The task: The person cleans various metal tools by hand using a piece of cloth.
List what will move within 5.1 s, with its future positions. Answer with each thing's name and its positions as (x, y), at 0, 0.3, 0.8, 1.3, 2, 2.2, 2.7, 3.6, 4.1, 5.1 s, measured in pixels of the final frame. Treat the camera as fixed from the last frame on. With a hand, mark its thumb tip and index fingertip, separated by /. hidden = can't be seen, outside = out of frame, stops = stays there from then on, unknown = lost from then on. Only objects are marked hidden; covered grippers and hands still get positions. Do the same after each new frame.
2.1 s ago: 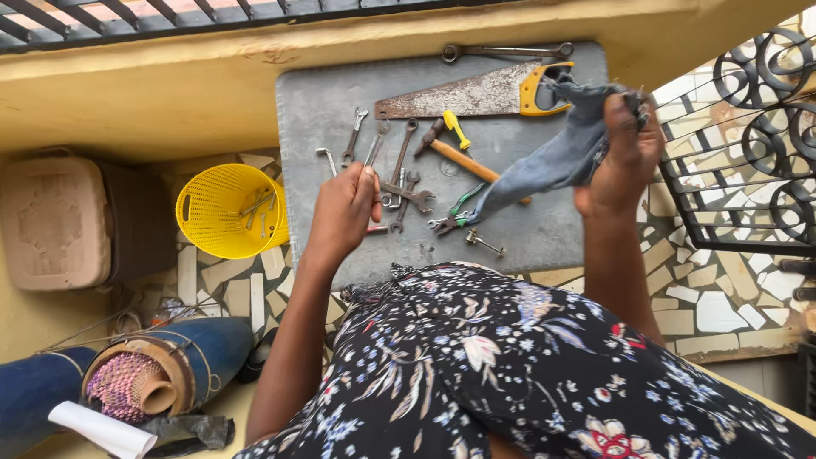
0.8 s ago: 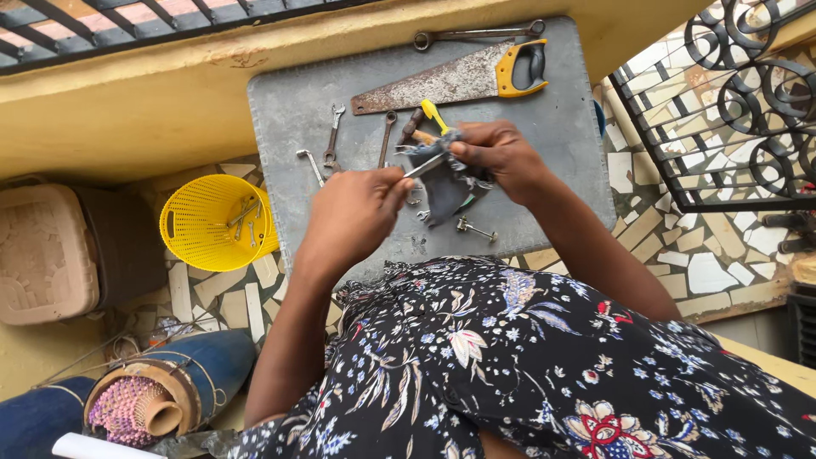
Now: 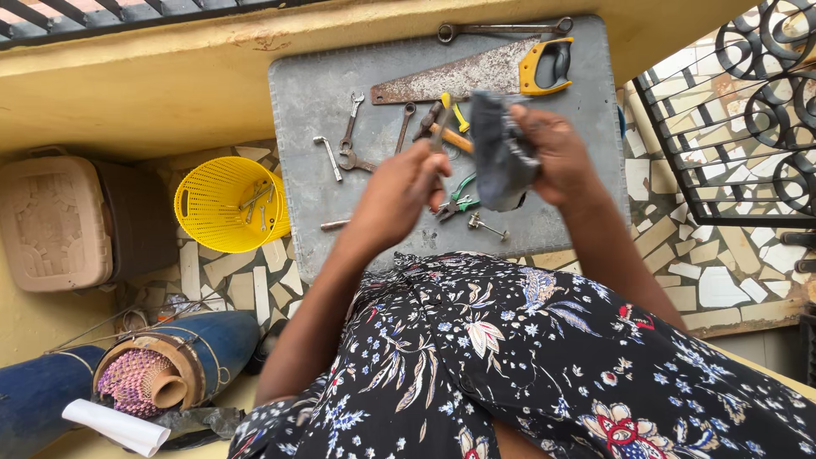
blue denim cloth: (498, 150) (480, 149) (468, 147) (458, 209) (464, 205) (452, 213) (443, 203) (465, 177) (486, 178) (463, 163)
small silver open-ended wrench: (439, 131) (470, 146) (480, 105) hidden hidden hidden (413, 164) (447, 157) (432, 158) (426, 179)
left hand: (436, 156)/(439, 176) (471, 168)/(468, 188) (461, 164)/(468, 186) (465, 144)/(443, 140) (469, 157)/(449, 177) (456, 156)/(447, 168) (410, 131)/(395, 168) (443, 168)/(441, 154) (430, 165)/(424, 160) (430, 175)/(420, 178)
right hand: (525, 108)/(510, 126) (492, 116)/(479, 130) (472, 125)/(465, 136) (461, 180)/(462, 190) (458, 183)/(446, 185) (451, 183)/(446, 190) (427, 179)/(455, 188) (465, 137)/(481, 157) (501, 111)/(498, 132) (468, 163)/(459, 157)

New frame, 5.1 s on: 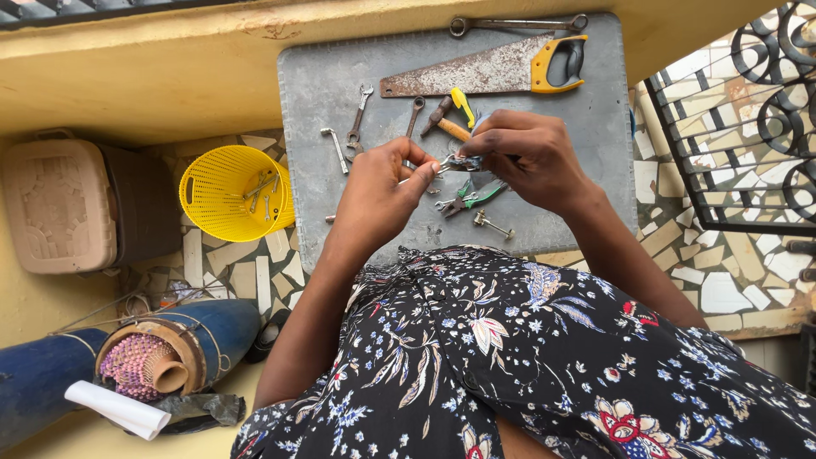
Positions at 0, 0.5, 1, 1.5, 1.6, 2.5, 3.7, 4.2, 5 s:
blue denim cloth: (469, 156) (484, 143) (462, 151) (469, 156) (469, 159) (502, 141) (493, 141) (471, 155) (493, 137)
small silver open-ended wrench: (431, 171) (422, 165) (443, 173) (442, 174) (445, 175) (443, 146) hidden (470, 115) (465, 133)
left hand: (435, 167)/(425, 170) (420, 164)/(415, 170) (440, 170)/(433, 176) (438, 167)/(437, 174) (439, 168)/(436, 175) (439, 149)/(437, 150) (439, 166)/(440, 199) (455, 166)/(458, 173) (450, 167)/(449, 189)
right hand: (473, 156)/(466, 149) (516, 113)/(503, 108) (480, 150)/(467, 147) (487, 153)/(477, 153) (490, 159)/(480, 159) (518, 105)/(512, 95) (525, 73)/(505, 88) (454, 146)/(449, 137) (505, 75)/(493, 89)

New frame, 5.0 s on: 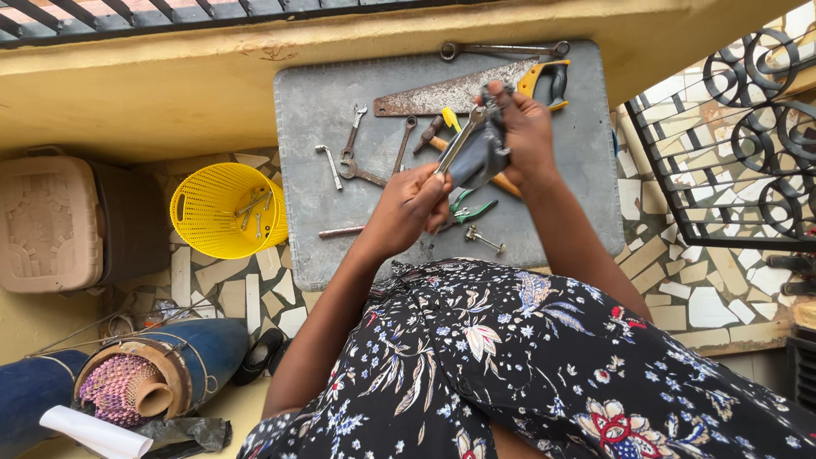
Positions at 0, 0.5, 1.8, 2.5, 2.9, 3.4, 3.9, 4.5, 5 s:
blue denim cloth: (485, 147) (451, 143) (451, 152) (479, 121) (473, 153) (465, 147) (481, 145) (503, 137) (478, 161)
small silver open-ended wrench: (458, 143) (443, 134) (440, 127) (456, 130) (457, 152) (444, 169) (453, 150) (423, 137) (454, 137)
left hand: (444, 175)/(443, 197) (434, 151)/(433, 189) (433, 149)/(433, 183) (451, 149)/(442, 183) (463, 167)/(445, 194) (441, 188)/(414, 221) (442, 170)/(430, 201) (406, 168)/(412, 197) (454, 163)/(443, 190)
right hand: (495, 88)/(484, 101) (487, 98)/(454, 111) (468, 138)/(446, 139) (504, 118)/(493, 107) (474, 128)/(465, 127) (467, 159)/(457, 151) (485, 121)/(482, 118) (506, 123)/(497, 114) (478, 124)/(463, 118)

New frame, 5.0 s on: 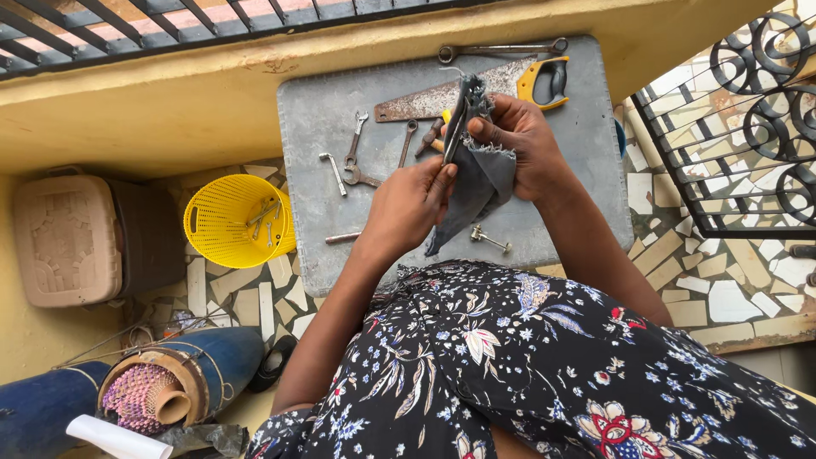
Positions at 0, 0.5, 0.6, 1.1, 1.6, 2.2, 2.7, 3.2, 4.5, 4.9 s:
blue denim cloth: (477, 163) (460, 138) (458, 141) (450, 181) (442, 192) (456, 152) (456, 156) (490, 163) (486, 187) (484, 193)
small silver open-ended wrench: (453, 140) hidden hidden hidden (371, 134) (436, 134) (464, 133) (475, 154) (454, 173) (465, 187)
left hand: (453, 165)/(443, 193) (447, 164)/(440, 184) (443, 167)/(438, 186) (432, 136)/(405, 146) (338, 91)/(341, 137) (428, 150)/(438, 165) (451, 169)/(446, 170) (454, 183)/(459, 199) (441, 196)/(446, 203) (439, 206)/(459, 236)
right hand: (476, 127)/(461, 121) (449, 142)/(441, 135) (445, 146)/(440, 141) (433, 190)/(437, 176) (449, 204)/(451, 199) (470, 135)/(432, 127) (450, 154)/(431, 161) (504, 103)/(509, 96) (475, 151)/(475, 149) (488, 147)/(480, 148)

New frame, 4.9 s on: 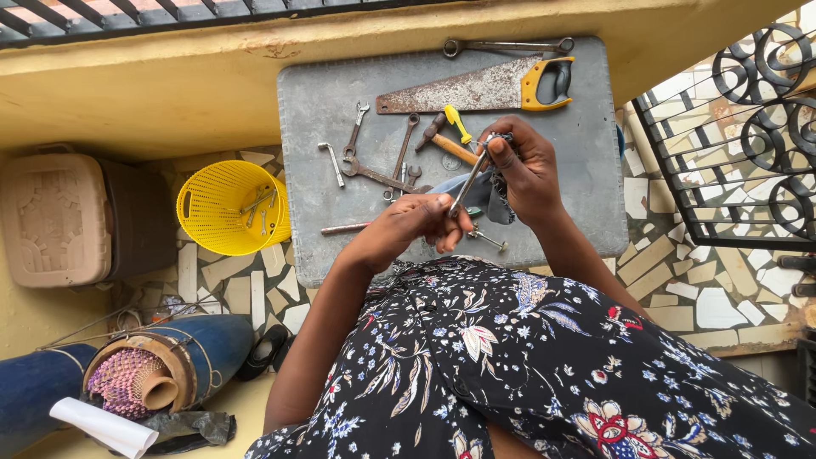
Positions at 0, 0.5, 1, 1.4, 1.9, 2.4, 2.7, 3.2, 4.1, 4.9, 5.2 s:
blue denim cloth: (487, 189) (483, 171) (462, 187) (488, 163) (464, 179) (468, 185) (455, 189) (456, 196) (461, 187) (362, 225) (345, 230)
small silver open-ended wrench: (468, 182) (447, 145) (442, 181) (450, 172) (445, 161) (423, 177) (435, 175) (455, 171) (356, 181) (239, 228) (194, 236)
left hand: (441, 200)/(460, 231) (439, 180)/(449, 185) (447, 192)/(446, 198) (433, 195)/(437, 201) (447, 171)/(442, 187) (424, 183)/(424, 187) (434, 171)/(435, 166) (457, 179)/(443, 190) (354, 191)/(362, 151) (252, 231)/(244, 211) (200, 224)/(200, 220)
right hand: (493, 143)/(485, 144) (469, 160)/(479, 147) (449, 186)/(447, 171) (465, 145)/(465, 141) (443, 148)/(453, 151) (469, 134)/(481, 129) (436, 167)/(435, 154) (461, 163)/(466, 166) (485, 116)/(467, 139) (339, 188)/(341, 207) (315, 202)/(323, 216)

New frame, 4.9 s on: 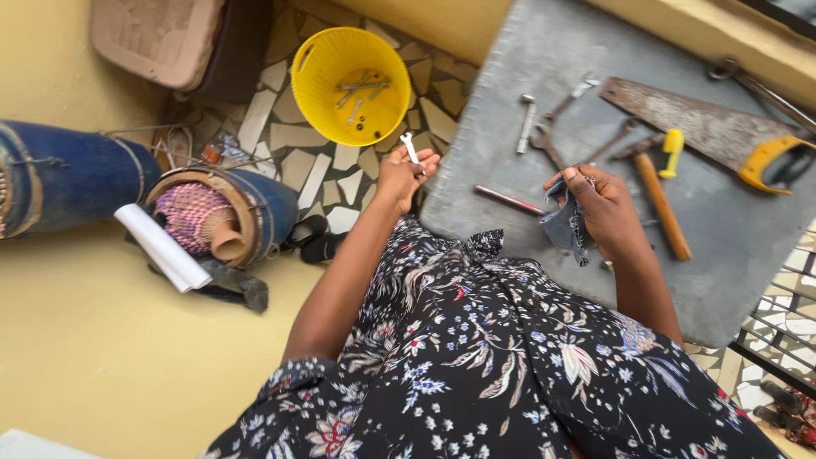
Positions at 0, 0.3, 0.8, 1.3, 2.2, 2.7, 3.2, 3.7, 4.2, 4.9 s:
blue denim cloth: (567, 219) (526, 208) (526, 209) (523, 213) (544, 223) (691, 272) (703, 275) (700, 295) (680, 292) (673, 294)
small silver open-ended wrench: (411, 149) (369, 137) (347, 113) (346, 98) hidden hidden hidden hidden hidden hidden
green-handled pliers: (616, 235) (616, 235) (616, 235) (616, 235) (616, 235) (616, 235) (616, 235) (616, 235) (567, 190) (564, 196)
tiny shiny wrench: hidden hidden hidden hidden hidden (671, 185) (671, 185) (671, 185) (659, 180) (645, 196)
left hand: (425, 159)/(421, 133) (382, 128)/(382, 123) (357, 92)/(360, 92) (353, 73)/(362, 76) (395, 134)/(398, 135) (519, 147)/(519, 138) (558, 177)/(564, 174) (578, 171)/(581, 171) (567, 183)/(572, 176) (559, 185)/(556, 186)
right hand: (569, 172)/(550, 189) (510, 165)/(504, 180) (514, 172)/(513, 184) (511, 174)/(507, 186) (538, 191)/(534, 204) (742, 229)/(713, 235) (789, 243)/(752, 244) (782, 279)/(748, 278) (761, 282)/(728, 282) (750, 280)/(719, 279)

